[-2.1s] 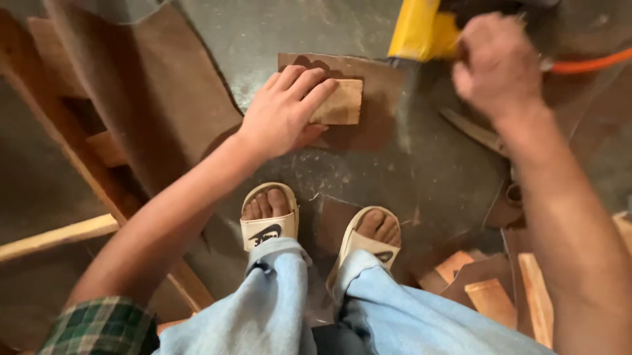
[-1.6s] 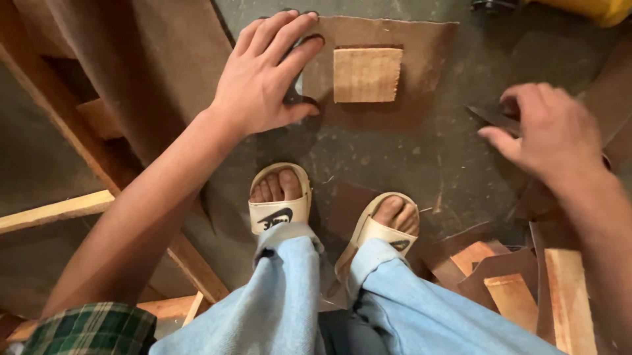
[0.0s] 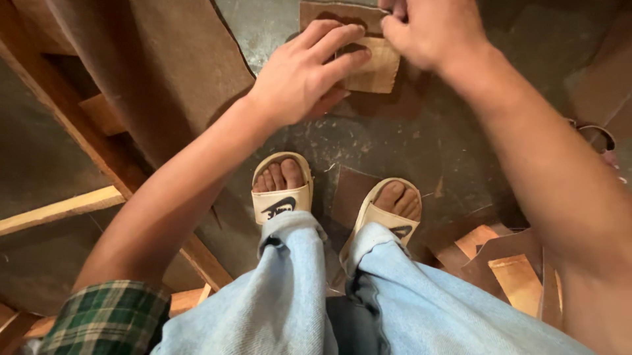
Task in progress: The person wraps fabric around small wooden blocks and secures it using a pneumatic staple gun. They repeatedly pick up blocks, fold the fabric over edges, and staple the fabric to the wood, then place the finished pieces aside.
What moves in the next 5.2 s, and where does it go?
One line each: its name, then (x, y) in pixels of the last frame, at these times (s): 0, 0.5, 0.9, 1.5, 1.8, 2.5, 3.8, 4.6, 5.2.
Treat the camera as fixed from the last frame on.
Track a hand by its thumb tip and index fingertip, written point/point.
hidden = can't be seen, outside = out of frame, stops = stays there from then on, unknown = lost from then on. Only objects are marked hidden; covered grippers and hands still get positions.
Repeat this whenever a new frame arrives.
yellow pneumatic staple gun with orange hose: hidden hidden hidden (451, 44) (454, 47) (427, 45) (489, 28) (447, 42) (394, 58)
small brown fabric piece with pale backing: (363, 61) (375, 60) (374, 51) (363, 52) (364, 53) (356, 56) (354, 56) (327, 41) (326, 55)
left hand: (337, 95)/(363, 53) (340, 92)/(357, 51) (343, 85)/(357, 60) (345, 89)/(356, 66) (348, 87)/(354, 46) (340, 97)/(339, 39) (347, 97)/(347, 68) (332, 46)/(314, 42) (328, 43)/(313, 39)

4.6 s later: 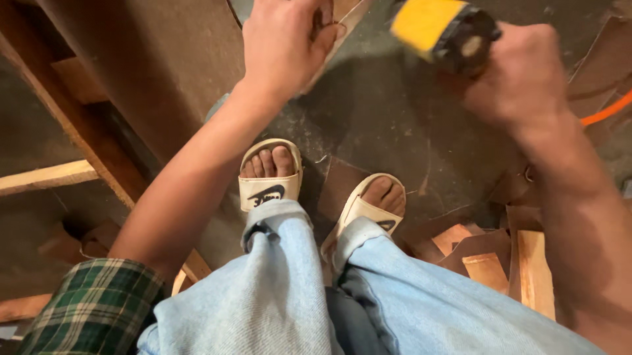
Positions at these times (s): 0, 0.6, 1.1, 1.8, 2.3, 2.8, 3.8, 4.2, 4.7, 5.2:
yellow pneumatic staple gun with orange hose: (456, 37) (409, 46) (386, 74) (475, 56) stops
small square wooden block: hidden hidden (321, 32) (315, 35) (361, 37) (357, 48) (338, 77) (326, 94) (302, 110) (300, 116)
small brown fabric piece with pale backing: (334, 25) (331, 39) (330, 35) (322, 43) (361, 44) (353, 59) (340, 70) (326, 88) (300, 108) (297, 112)
left hand: (338, 30)/(321, 23) (334, 27)/(319, 20) (318, 59)/(309, 22) (312, 25)/(306, 20) (336, 47)/(338, 24) (344, 77)/(339, 19) (317, 76)/(314, 45) (307, 94)/(309, 74) (282, 129)/(282, 118) (291, 139)/(291, 130)
right hand: (448, 75)/(457, 44) (409, 71)/(421, 52) (395, 99)/(403, 76) (370, 91)/(369, 45) (375, 58)/(384, 27) (379, 75)/(396, 35) (362, 88)/(373, 69) (353, 103)/(356, 84) (321, 136)/(320, 122) (318, 139)/(325, 112)

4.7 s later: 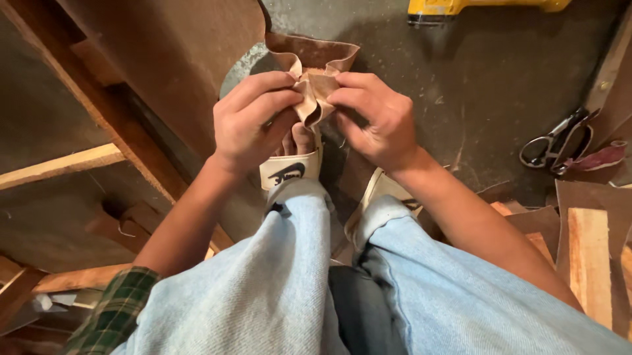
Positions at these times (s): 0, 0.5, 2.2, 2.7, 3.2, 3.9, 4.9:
yellow pneumatic staple gun with orange hose: (484, 5) (484, 5) (391, 13) (369, 7) outside outside hidden
small square wooden block: (316, 83) (315, 89) hidden hidden hidden (320, 37) (311, 89)
small brown fabric piece with pale backing: (314, 81) (311, 85) hidden hidden outside (320, 21) (313, 79)
left hand: (296, 104)/(295, 92) (306, 115)/(305, 105) unknown
right hand: (338, 111)/(335, 95) (335, 114)/(340, 83) (415, 50)/(419, 23) (388, 46)/(393, 14) outside (350, 40)/(358, 17) (332, 73)/(330, 50)

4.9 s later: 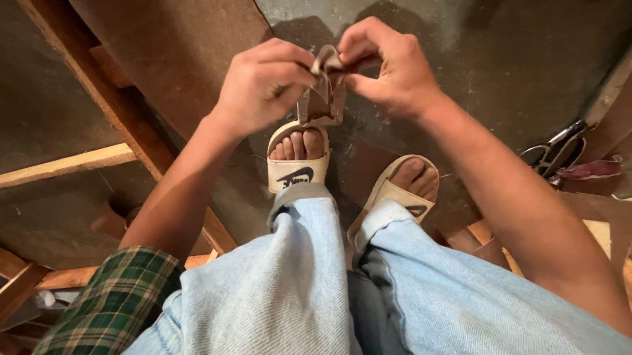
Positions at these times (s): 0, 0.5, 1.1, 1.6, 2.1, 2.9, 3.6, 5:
small square wooden block: (322, 95) (314, 106) hidden hidden hidden hidden hidden hidden
small brown fabric piece with pale backing: (324, 85) (317, 99) (318, 104) (355, 49) outside outside outside hidden
left hand: (304, 88)/(308, 83) (305, 138)/(324, 51) (310, 135)/(322, 63) (352, 73)/(351, 2) (354, 36)/outside (372, 42)/(381, 10) (371, 47)/(385, 13) outside
right hand: (343, 79)/(342, 57) (338, 85)/(334, 81) (332, 95)/(330, 85) (377, 69)/(374, 28) outside (421, 22)/(428, 15) (413, 33)/(418, 20) outside

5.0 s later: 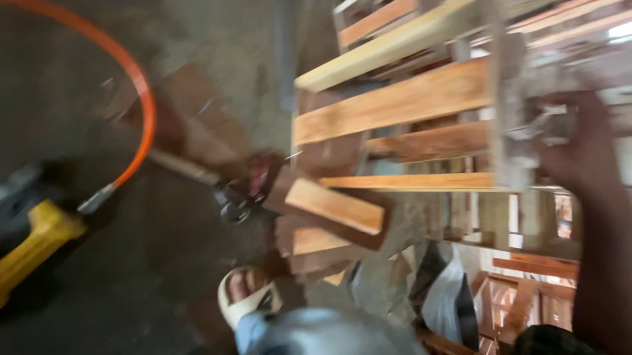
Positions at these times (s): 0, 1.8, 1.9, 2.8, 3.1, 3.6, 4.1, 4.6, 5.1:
yellow pneumatic staple gun with orange hose: (28, 242) outside outside hidden hidden hidden hidden hidden hidden
long wooden block: (335, 206) (29, 283) (7, 296) (55, 259) (44, 268) (16, 264) (33, 271) (34, 274) (39, 265)
long brown fabric piece with pale backing: (328, 209) outside outside outside (6, 285) (7, 298) (1, 289) (2, 287) (5, 284)
left hand: (41, 213)/(41, 184) outside outside outside outside outside outside outside outside
right hand: (508, 138)/(529, 115) (85, 281)/(8, 293) (86, 285)/(3, 285) (139, 217)/(96, 191) (128, 229)/(71, 208) (106, 230)/(53, 208) (122, 229)/(59, 185) (129, 222)/(88, 198) (131, 216)/(99, 190)

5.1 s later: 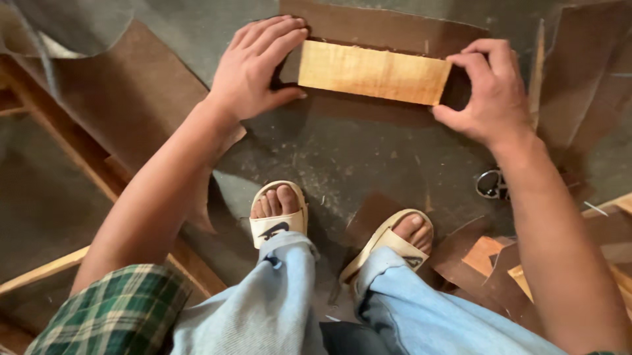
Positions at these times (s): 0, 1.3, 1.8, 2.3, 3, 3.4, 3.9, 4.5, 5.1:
yellow pneumatic staple gun with orange hose: hidden hidden hidden outside (458, 37) (434, 74) (405, 131) (397, 149) (491, 88)
long wooden block: (374, 73) (373, 72) (313, 86) (344, 65) (371, 59) (373, 57) (368, 55) (361, 64) hidden
long brown fabric piece with pale backing: (375, 64) (380, 54) (296, 71) (331, 55) (360, 53) (364, 52) (359, 50) (357, 57) (394, 72)
left hand: (299, 95)/(300, 30) (372, 107)/(375, 81) (316, 118)/(302, 103) (341, 98)/(327, 83) (363, 84)/(348, 65) (365, 85)/(351, 67) (346, 114)/(352, 72) (329, 67)/(334, 53) (373, 115)/(391, 79)
right hand: (438, 106)/(457, 65) (401, 92)/(408, 82) unknown

